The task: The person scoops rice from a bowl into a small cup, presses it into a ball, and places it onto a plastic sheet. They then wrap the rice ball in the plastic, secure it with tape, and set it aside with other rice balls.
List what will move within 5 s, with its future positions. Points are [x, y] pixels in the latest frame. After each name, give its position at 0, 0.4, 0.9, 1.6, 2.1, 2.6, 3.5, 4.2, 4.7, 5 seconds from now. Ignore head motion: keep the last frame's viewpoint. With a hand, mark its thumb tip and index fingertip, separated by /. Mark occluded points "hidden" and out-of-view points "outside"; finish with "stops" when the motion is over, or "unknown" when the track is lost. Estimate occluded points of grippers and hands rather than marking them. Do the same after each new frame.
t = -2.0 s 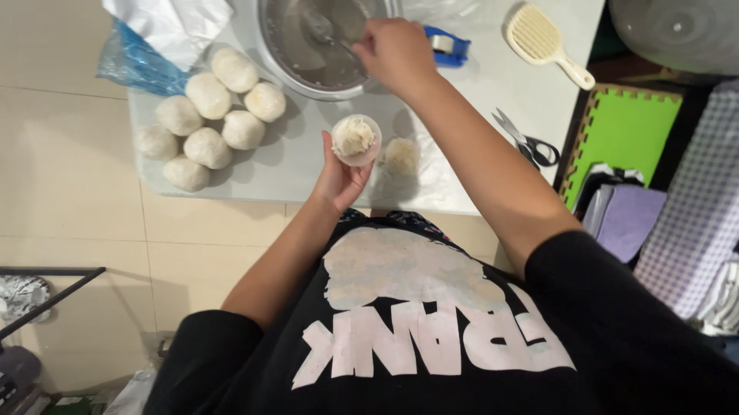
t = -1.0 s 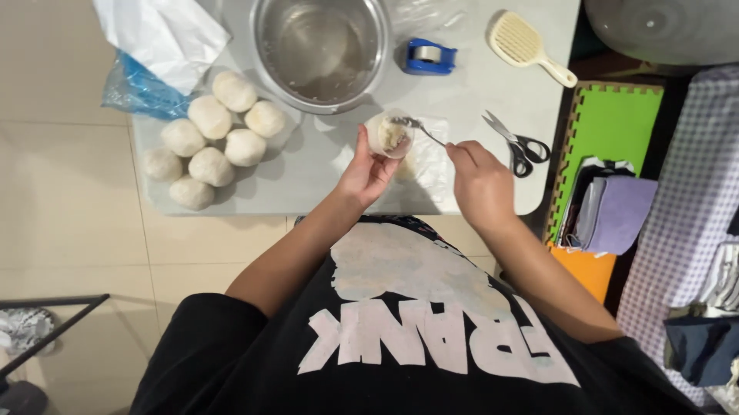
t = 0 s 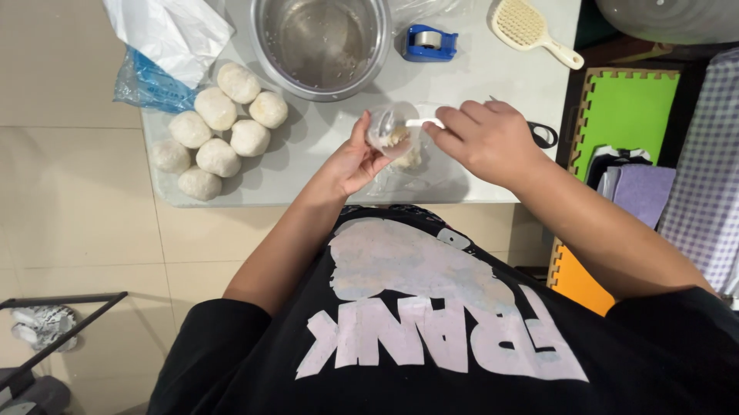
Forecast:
small translucent plastic cup: [393, 129] [384, 109] [384, 114] [358, 102] [316, 135] [391, 143] [349, 140] [352, 124] [356, 129] [370, 135]
metal spoon: [420, 122] [410, 105] [420, 129] [417, 86] [365, 66] [331, 56] stops
scooped portion of white rice: [396, 135] [385, 111] [387, 114] [365, 103] [323, 133] [394, 145] [381, 135] stops
left hand: [363, 111]/[399, 123] [366, 102]/[390, 108] [369, 113]/[384, 107] [327, 112]/[358, 97] [294, 144]/[314, 128] [399, 155]/[382, 124] [358, 152]/[334, 125] [355, 131]/[339, 109] [365, 146]/[345, 111] [379, 156]/[363, 115]
right hand: [449, 140]/[429, 127] [443, 123]/[433, 111] [441, 128]/[435, 131] [455, 108]/[445, 93] [380, 75]/[381, 63] [474, 148]/[468, 145] [443, 149]/[450, 139] [433, 140]/[434, 135] [370, 109]/[348, 113] [368, 106]/[336, 106]

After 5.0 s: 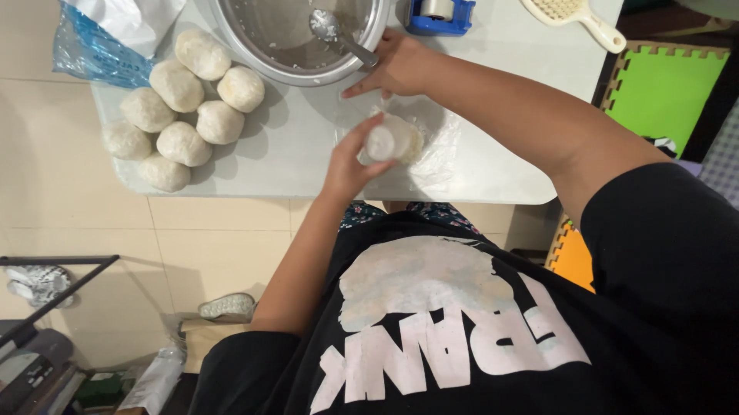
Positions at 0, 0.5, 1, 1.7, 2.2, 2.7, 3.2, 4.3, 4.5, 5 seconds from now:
small translucent plastic cup: [387, 139] [397, 159] [364, 116] [405, 149] [398, 148] [369, 148] [396, 146] [351, 145] [342, 143] [335, 120]
scooped portion of white rice: [405, 142] [386, 130] [392, 145] [375, 138] [395, 148] [405, 143] stops
left hand: [396, 164]/[379, 116] [402, 184]/[401, 144] [366, 118]/[347, 95] [419, 171]/[406, 126] [414, 170]/[400, 125] [374, 162]/[355, 129] [407, 167]/[390, 123] [333, 150]/[342, 139] [309, 143]/[340, 130] [302, 120]/[333, 109]
right hand: [384, 95]/[347, 96] [349, 105]/[350, 57] [371, 97]/[359, 95] [349, 104]/[335, 71] [356, 104]/[342, 77] [338, 106]/[343, 69] [344, 101]/[345, 68] [342, 103]/[350, 74] [366, 97]/[344, 80] [414, 74]/[406, 57]

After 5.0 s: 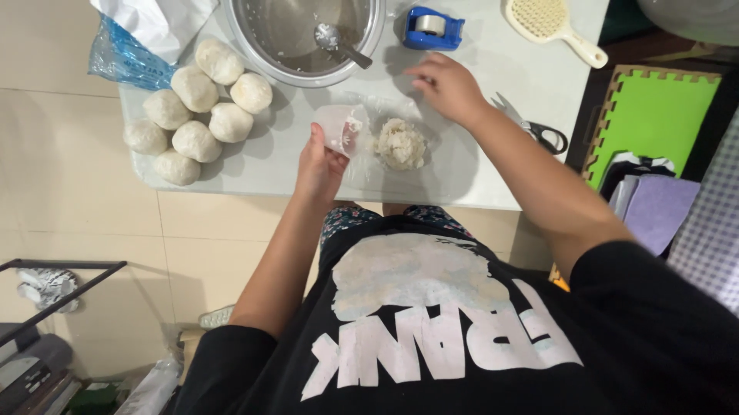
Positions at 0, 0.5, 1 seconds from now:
small translucent plastic cup: [339, 129] [327, 123] [370, 119]
metal spoon: [343, 46] [346, 48] [456, 110]
left hand: [309, 127]/[338, 120] [302, 118]/[323, 109] [340, 101]/[368, 110]
right hand: [413, 89]/[406, 74] [359, 61]/[381, 54] [512, 116]/[492, 103]

